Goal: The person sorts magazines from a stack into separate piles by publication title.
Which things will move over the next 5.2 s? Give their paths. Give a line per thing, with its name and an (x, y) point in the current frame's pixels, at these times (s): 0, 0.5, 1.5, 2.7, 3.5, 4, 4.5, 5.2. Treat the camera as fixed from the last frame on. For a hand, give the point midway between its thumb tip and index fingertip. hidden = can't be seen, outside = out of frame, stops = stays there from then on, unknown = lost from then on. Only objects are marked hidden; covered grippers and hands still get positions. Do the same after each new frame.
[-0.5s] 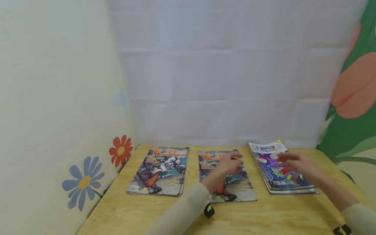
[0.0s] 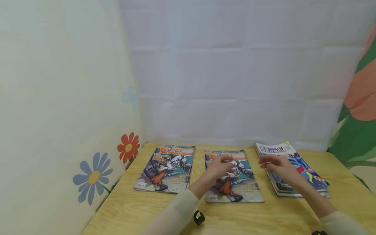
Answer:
comic magazine with orange title and teal-grey cover: (233, 175) (233, 175) (232, 173) (232, 158) (218, 154) (197, 158) (175, 154) (166, 163)
left hand: (221, 160) (199, 160) (200, 170) (196, 156) (184, 153) (165, 153) (147, 151) (137, 159)
right hand: (249, 161) (241, 162) (240, 171) (242, 157) (230, 157) (209, 162) (184, 158) (172, 165)

